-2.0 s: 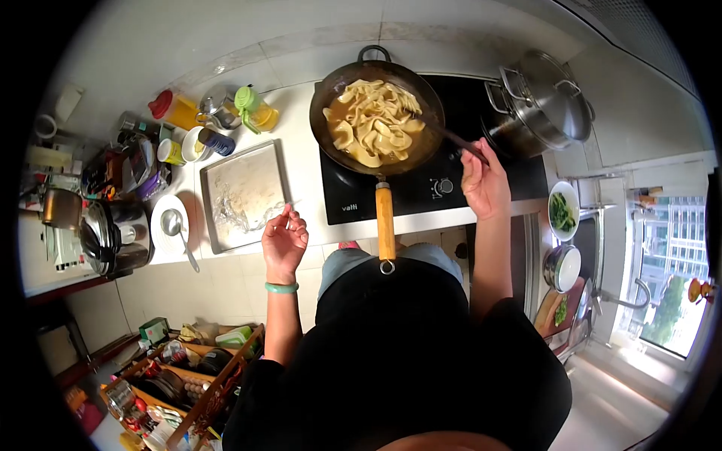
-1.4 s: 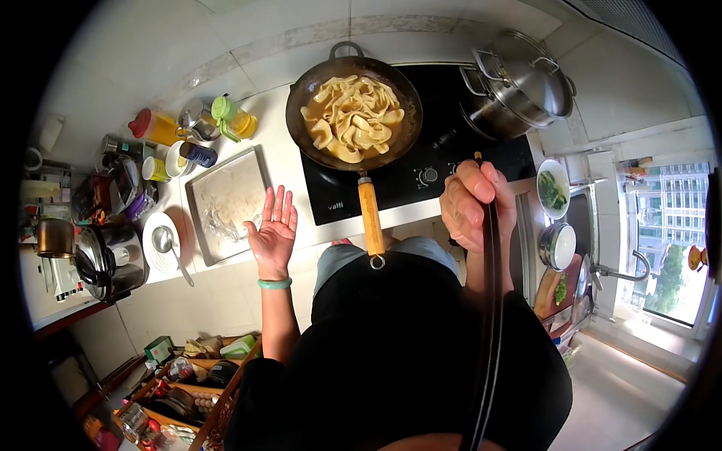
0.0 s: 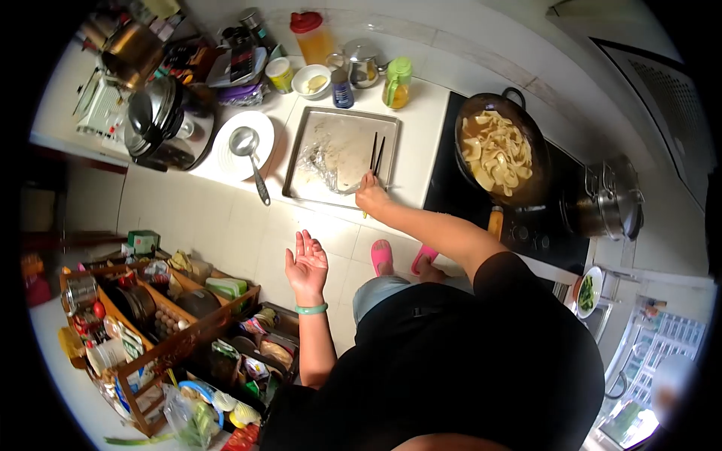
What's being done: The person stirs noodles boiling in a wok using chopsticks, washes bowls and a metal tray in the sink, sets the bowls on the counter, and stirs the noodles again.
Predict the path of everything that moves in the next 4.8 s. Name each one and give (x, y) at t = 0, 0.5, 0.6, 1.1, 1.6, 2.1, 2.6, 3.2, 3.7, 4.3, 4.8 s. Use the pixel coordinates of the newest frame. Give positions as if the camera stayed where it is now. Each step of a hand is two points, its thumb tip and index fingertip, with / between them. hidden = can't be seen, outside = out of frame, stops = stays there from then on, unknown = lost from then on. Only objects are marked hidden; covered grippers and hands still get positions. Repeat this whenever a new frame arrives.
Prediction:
white bowl with blue rim: (575, 341) (575, 341) (575, 341) (575, 341) (575, 341) (575, 341) (572, 341) (574, 342) (577, 343) (599, 356) (607, 355)
left hand: (285, 248)/(297, 232) (312, 212)/(326, 201) (336, 195)/(351, 184) (556, 260)/(568, 256) (593, 344)/(591, 349) (609, 329)/(602, 336) (581, 329)/(587, 327) (584, 328)/(588, 329) (588, 335)/(589, 337) (610, 342)/(602, 343) (607, 347)/(606, 347)
right hand: (363, 196)/(366, 188) (374, 216)/(371, 210) (397, 235)/(398, 223) (561, 327)/(561, 316) (569, 391)/(567, 391) (572, 381)/(571, 382) (573, 349)/(577, 347) (579, 350)/(581, 349) (582, 352)/(583, 351) (600, 371)/(598, 368) (575, 389)/(574, 392)

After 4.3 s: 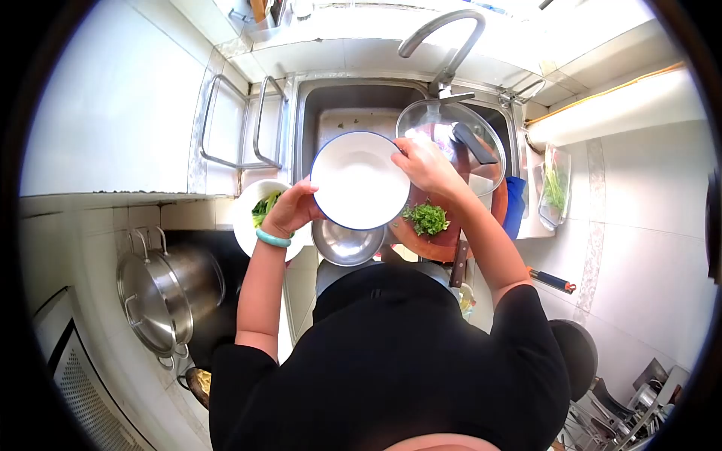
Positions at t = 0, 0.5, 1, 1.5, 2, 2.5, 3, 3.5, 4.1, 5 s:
white bowl with blue rim: (360, 180) (367, 104) (370, 98) (372, 94) (369, 107) (341, 89) (330, 61) (262, 154) (244, 296) (238, 289)
stainless steel bowl: (347, 237) (347, 237) (347, 237) (347, 237) (347, 237) (347, 237) (347, 237) (347, 237) (348, 228) (350, 175)
left hand: (316, 185)/(333, 172) (346, 125)/(348, 122) (354, 120)/(355, 112) (361, 114)/(354, 99) (354, 126)/(353, 117) (319, 103)/(311, 66) (299, 80)/(322, 49) (261, 188)/(249, 172) (256, 313)/(244, 313) (271, 241)/(276, 221)
right hand: (398, 154)/(394, 148) (462, 97)/(469, 94) (456, 106)/(466, 98) (454, 118)/(461, 103) (468, 121)/(472, 120) (469, 102)/(473, 105) (473, 92)/(471, 96) (366, 206)/(362, 183) (360, 191)/(354, 186) (383, 145)/(384, 132)

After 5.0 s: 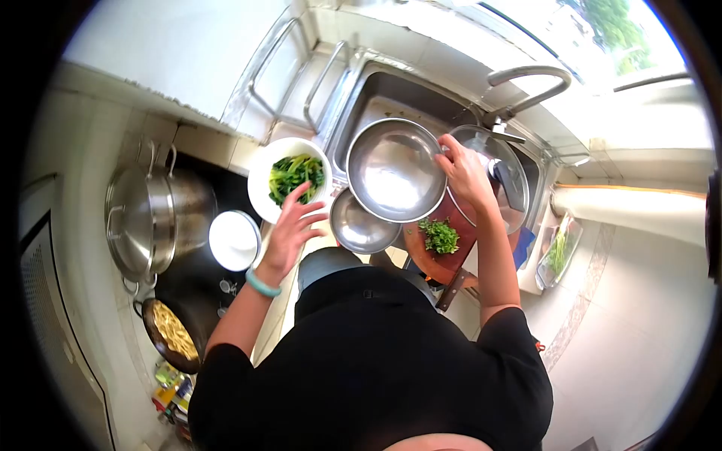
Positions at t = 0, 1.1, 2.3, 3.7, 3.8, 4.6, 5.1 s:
stainless steel bowl: (396, 170) (463, 115) (447, 108) (398, 86) (404, 80) (367, 76) (358, 105)
stainless steel bowl: (364, 222) (364, 222) (364, 222) (402, 135) (403, 129) (432, 111) (442, 142)
left hand: (297, 205)/(305, 186) (437, 130)/(444, 130) (425, 121)/(423, 107) (368, 94)/(377, 58) (363, 97)/(380, 60) (323, 106)/(328, 62) (337, 127)/(330, 95)
right hand: (438, 156)/(443, 144) (510, 147)/(516, 152) (506, 148)/(510, 160) (417, 158)/(409, 166) (421, 154)/(413, 163) (462, 133)/(468, 129) (461, 153)/(469, 149)

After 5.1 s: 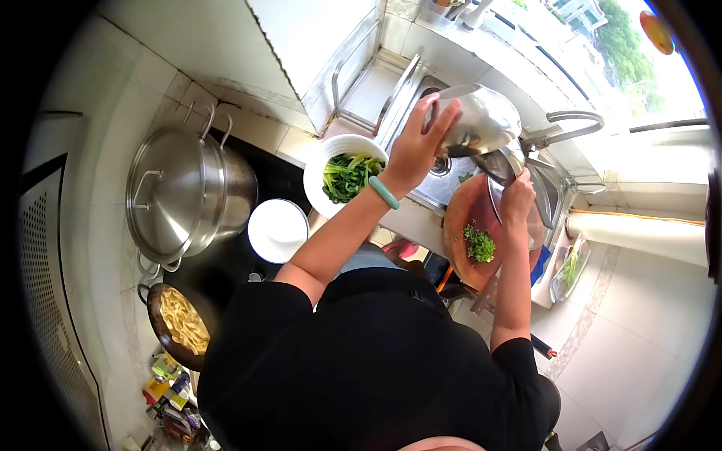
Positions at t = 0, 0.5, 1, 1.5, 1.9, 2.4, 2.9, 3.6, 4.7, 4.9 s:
dark wooden chopsticks: hidden (222, 385) (222, 385) (222, 385) (222, 385) (222, 385) (222, 385) (222, 385) (221, 400) (219, 408)
stainless steel bowl: (476, 120) (437, 172) (379, 266) (327, 356) (287, 423) (273, 444) (268, 441) (268, 438) (267, 432) (260, 428)
stainless steel bowl: (500, 161) (499, 168) (449, 210) (392, 284) (305, 413) (244, 399) (232, 379) (228, 374) stops
square metal tray: hidden (217, 390) (217, 390) (217, 390) (217, 390) (217, 390) (217, 390) (217, 390) (224, 399) (222, 409)
clear plastic wrap: hidden hidden hidden (227, 397) (227, 397) (227, 397) (227, 397) (227, 397) (235, 407) (234, 417)
left hand: (439, 132)/(456, 104) (416, 212)/(390, 176) (371, 298)/(364, 275) (326, 379)/(311, 356) (295, 434)/(281, 420) (283, 447)/(281, 443) (281, 443)/(283, 443) (282, 440)/(284, 441) (283, 437)/(279, 432) (272, 433)/(267, 428)
right hand: (515, 173)/(521, 170) (506, 193)/(497, 198) (461, 230)/(452, 232) (424, 284)/(425, 286) (328, 407)/(331, 400) (260, 394)/(267, 396) (248, 377)/(253, 379) (240, 388)/(236, 378) (247, 401)/(236, 393) (251, 413)/(239, 404)

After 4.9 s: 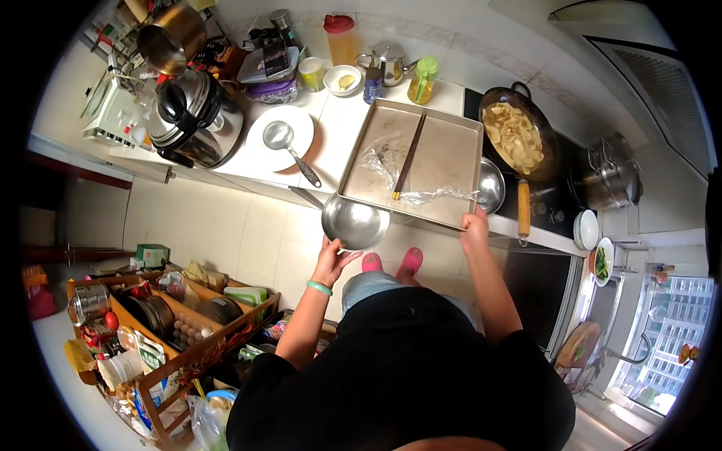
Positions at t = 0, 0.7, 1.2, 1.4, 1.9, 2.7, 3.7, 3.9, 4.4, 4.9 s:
dark wooden chopsticks: (410, 156) (522, 205) (591, 262) (601, 292) (664, 306) (663, 306) (631, 294) (630, 299) (633, 299) (624, 310)
stainless steel bowl: (355, 221) (382, 160) stops
square metal tray: (414, 162) (525, 215) (584, 274) (603, 297) (619, 324) (623, 313) (604, 305) stops
clear plastic wrap: (395, 180) (493, 217) (562, 288) (576, 298) (649, 317) (655, 308) (619, 300) (618, 304) (621, 304) (619, 316)
left hand: (342, 243)/(340, 231) (360, 175)/(346, 164) (576, 288)/(586, 271) (588, 295)/(596, 287) (656, 306)/(656, 304) (655, 303)/(655, 302) (624, 296)/(624, 293) (623, 300)/(623, 298) (625, 300)/(625, 298) (624, 312)/(623, 312)
right hand: (460, 220)/(460, 199) (529, 310)/(541, 286) (558, 342)/(570, 327) (579, 350)/(589, 337) (602, 352)/(605, 347) (620, 333)/(617, 335) (595, 308)/(595, 315) (592, 312)/(594, 320) (598, 317)/(607, 319) (617, 321)/(619, 321)

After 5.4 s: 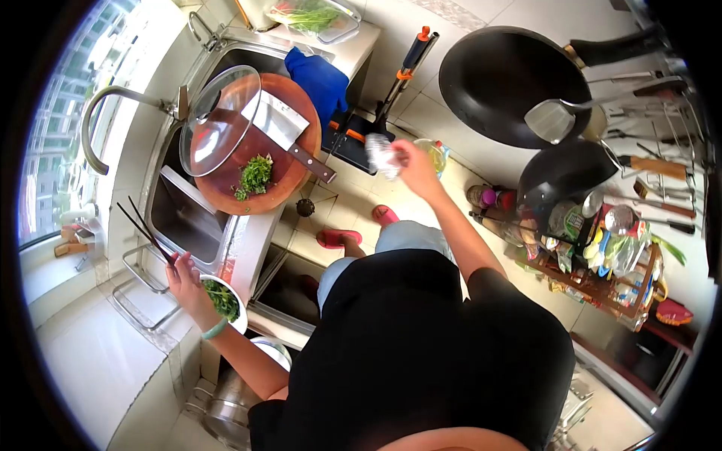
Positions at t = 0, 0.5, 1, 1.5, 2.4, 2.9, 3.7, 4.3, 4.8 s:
dark wooden chopsticks: (152, 239) (273, 260) (319, 333) (408, 410) (421, 393) (408, 387) (446, 403) (259, 334) (259, 312)
white bowl with blue rim: (271, 353) (271, 353) (271, 353) (271, 353) (271, 353) (271, 353) (271, 353) (263, 358) (249, 332)
stainless steel bowl: (414, 404) (414, 404) (414, 404) (414, 404) (414, 402) (403, 395) (438, 412) stops
clear plastic wrap: (382, 156) (421, 161) hidden hidden hidden hidden hidden hidden hidden
left hand: (176, 260)/(177, 254) (242, 256)/(243, 250) (352, 332)/(352, 325) (444, 387)/(431, 380) (468, 392)/(473, 385) (474, 396)/(477, 392) (472, 394)/(469, 394) (460, 392)/(455, 391) (470, 385)/(466, 384)
right hand: (392, 160)/(390, 149) (421, 169)/(425, 162) (344, 320)/(339, 323) (413, 415)/(418, 412) (431, 390)/(433, 377) (416, 385)/(422, 378) (454, 403)/(453, 395) (274, 336)/(279, 323) (263, 312)/(263, 305)

